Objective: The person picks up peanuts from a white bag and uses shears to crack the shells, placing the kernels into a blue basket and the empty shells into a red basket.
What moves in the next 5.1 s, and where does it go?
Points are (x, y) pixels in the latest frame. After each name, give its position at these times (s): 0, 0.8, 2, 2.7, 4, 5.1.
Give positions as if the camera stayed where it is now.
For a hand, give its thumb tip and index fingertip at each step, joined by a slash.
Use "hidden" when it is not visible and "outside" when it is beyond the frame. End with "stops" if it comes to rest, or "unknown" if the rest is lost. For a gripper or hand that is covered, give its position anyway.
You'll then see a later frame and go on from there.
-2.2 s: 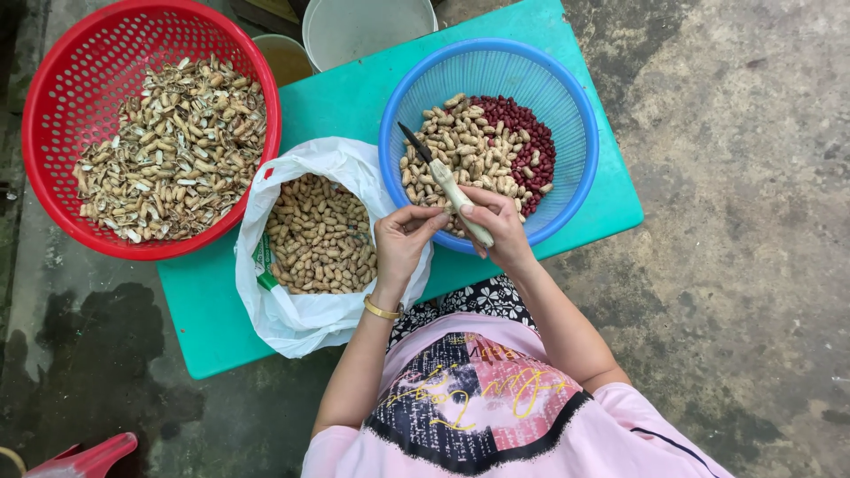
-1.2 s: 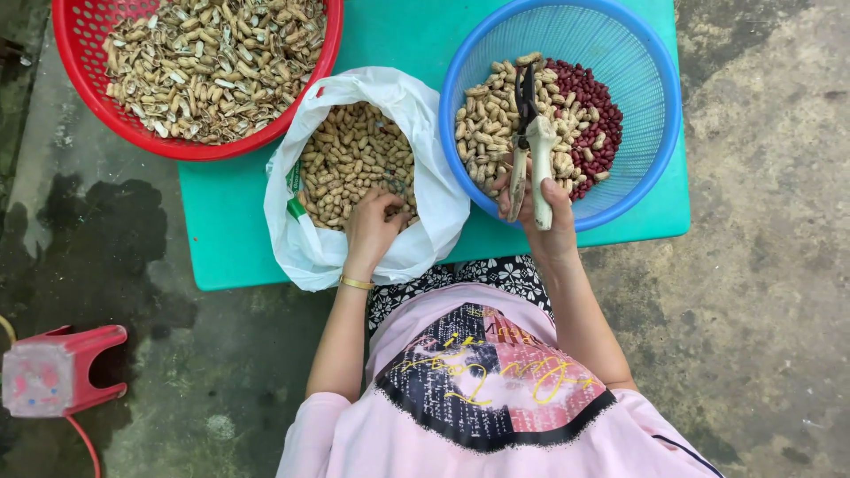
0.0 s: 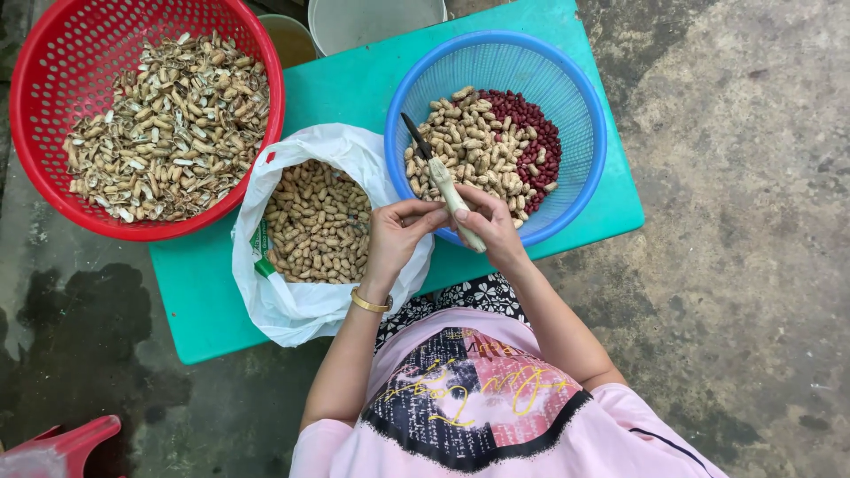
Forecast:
white-handled pruning shears: (441, 177) (444, 171) (452, 160) (448, 161) (463, 175) (437, 170)
peanut pod: hidden hidden hidden hidden (362, 196) (446, 203)
left hand: (440, 214)/(443, 204) (445, 208)/(447, 201) (438, 200)/(437, 195) (444, 203)/(444, 197) (358, 206)/(354, 195) (438, 208)/(440, 198)
right hand: (460, 213)/(447, 190) (466, 206)/(450, 185) (471, 195)/(457, 171) (469, 195)/(455, 175) (476, 209)/(450, 189) (458, 206)/(445, 180)

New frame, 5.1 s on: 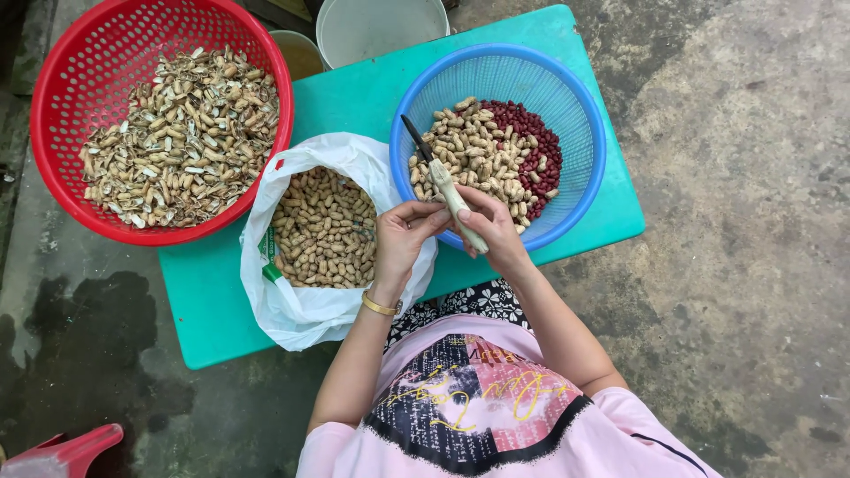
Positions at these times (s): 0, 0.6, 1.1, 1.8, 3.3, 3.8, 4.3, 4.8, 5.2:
white-handled pruning shears: (441, 178) (442, 177) (464, 170) (470, 173) (455, 170) (459, 168) (452, 168) stops
left hand: (441, 214)/(443, 205) (446, 208)/(447, 203) (446, 201)/(446, 193) (341, 218)/(332, 212) (453, 212)/(456, 206) (448, 214)/(448, 206) (452, 214)/(451, 206) stops
right hand: (461, 213)/(448, 188) (464, 213)/(453, 188) (493, 197)/(460, 187) (494, 210)/(456, 186) (476, 201)/(463, 185) (481, 196)/(464, 183) (475, 197)/(461, 184) stops

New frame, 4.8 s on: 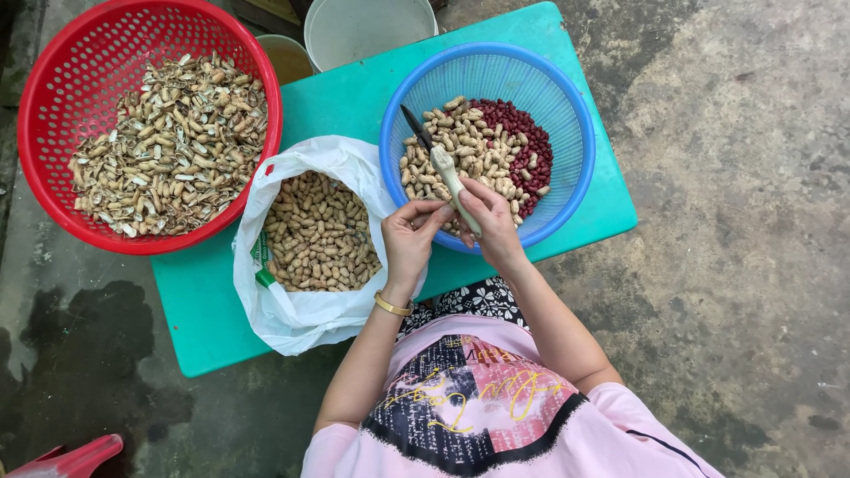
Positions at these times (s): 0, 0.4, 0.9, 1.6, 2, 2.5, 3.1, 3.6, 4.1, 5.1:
white-handled pruning shears: (442, 165) (440, 167) (478, 156) (462, 164) (422, 178) (435, 172) (434, 170) (429, 167) (479, 142) (426, 173)
peanut pod: hidden hidden hidden hidden (421, 211) (442, 208) (447, 206) (443, 203) hidden hidden
left hand: (446, 211)/(446, 204) (450, 209)/(449, 204) (417, 203)/(407, 181) (350, 218)/(342, 216) (419, 219)/(413, 211) (438, 217)/(438, 205) (442, 213)/(444, 207) (439, 208)/(441, 203) (347, 206)/(340, 200) (416, 217)/(414, 206)
right hand: (465, 194)/(451, 180) (463, 196)/(452, 180) (492, 183)/(471, 177) (473, 198)/(459, 188) (440, 213)/(426, 194) (456, 199)/(442, 199) (454, 201)/(440, 186) (451, 197)/(440, 182) (481, 183)/(490, 155) (445, 207)/(430, 188)

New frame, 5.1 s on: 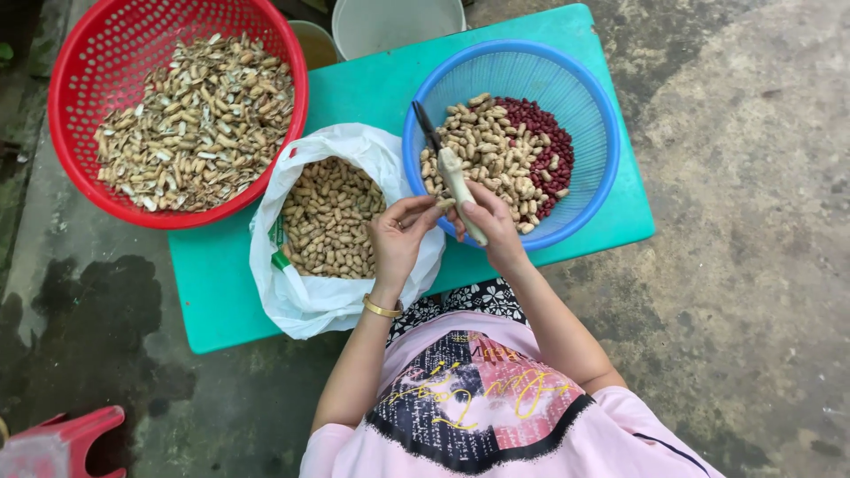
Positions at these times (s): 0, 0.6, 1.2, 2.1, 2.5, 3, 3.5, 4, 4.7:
white-handled pruning shears: (449, 167) (452, 169) (465, 167) (464, 171) (477, 165) (476, 165) (492, 158) (494, 157) (471, 168)
peanut pod: (445, 203) (459, 207) (465, 205) (456, 197) (463, 197) (473, 205) (475, 199) hidden hidden
left hand: (435, 211)/(434, 200) (453, 214)/(454, 208) (456, 209)/(458, 202) (450, 201)/(448, 199) (449, 200)/(448, 198) (467, 208)/(465, 204) (467, 202)/(464, 198) (296, 207)/(294, 192) (368, 209)/(368, 190)
right hand: (466, 203)/(451, 183) (467, 205)/(458, 184) (484, 194)/(464, 184) (477, 203)/(470, 184) (505, 191)/(475, 186) (493, 195)/(476, 183) (509, 192)/(486, 176) (510, 188)/(492, 180) (487, 199)/(469, 184)

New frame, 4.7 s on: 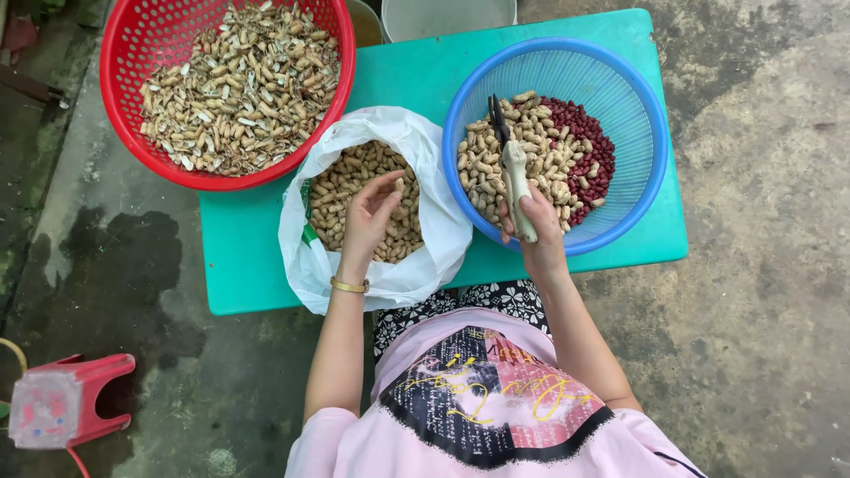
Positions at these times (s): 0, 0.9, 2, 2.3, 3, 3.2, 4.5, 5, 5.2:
white-handled pruning shears: (513, 163) (504, 168) (524, 157) (527, 157) (494, 167) (492, 168) (550, 143) (526, 156) (509, 170)
peanut pod: (400, 183) (498, 193) hidden hidden hidden hidden hidden hidden hidden
peanut pod: hidden hidden hidden (417, 186) (490, 194) (492, 197) hidden hidden hidden
left hand: (400, 193)/(403, 174) (492, 203)/(495, 188) (408, 208)/(409, 192) (417, 192)/(412, 180) (483, 198)/(486, 192) (481, 201)/(485, 193) (423, 184)/(422, 174) (408, 203)/(402, 197) (411, 196)/(408, 187)
right hand: (525, 197)/(507, 180) (517, 204)/(503, 183) (528, 196)/(531, 169) (533, 199)/(524, 169) (506, 203)/(497, 181) (506, 204)/(496, 183) (549, 184)/(552, 156) (535, 199)/(515, 176) (515, 216)/(498, 184)

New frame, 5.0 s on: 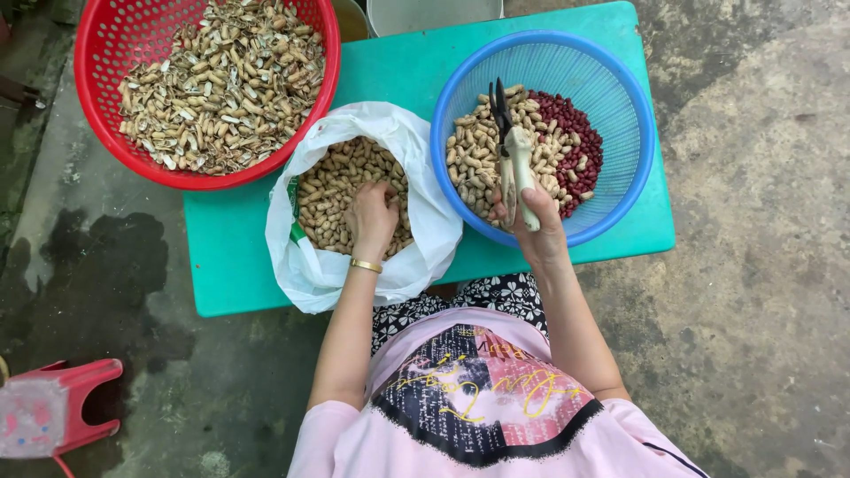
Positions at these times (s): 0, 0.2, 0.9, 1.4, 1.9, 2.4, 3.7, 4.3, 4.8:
white-handled pruning shears: (515, 150) (498, 164) (467, 168) (470, 167) (543, 139) (498, 152) (470, 159) (520, 139) (505, 152)
peanut pod: hidden (398, 187) (467, 195) (473, 192) hidden hidden hidden hidden hidden
left hand: (397, 199)/(391, 193) (401, 191)/(398, 183) (459, 205)/(459, 192) (468, 196)/(469, 187) (332, 196)/(334, 187) (378, 186)/(370, 175) (464, 192)/(468, 185) (387, 165)/(385, 155) (371, 173)/(370, 161)
right hand: (525, 192)/(505, 170) (506, 210)/(488, 178) (483, 206)/(472, 182) (484, 208)/(483, 178) (537, 185)/(547, 153) (502, 195)/(504, 163) (486, 201)/(481, 173) (514, 185)/(533, 151) (505, 194)/(517, 160)

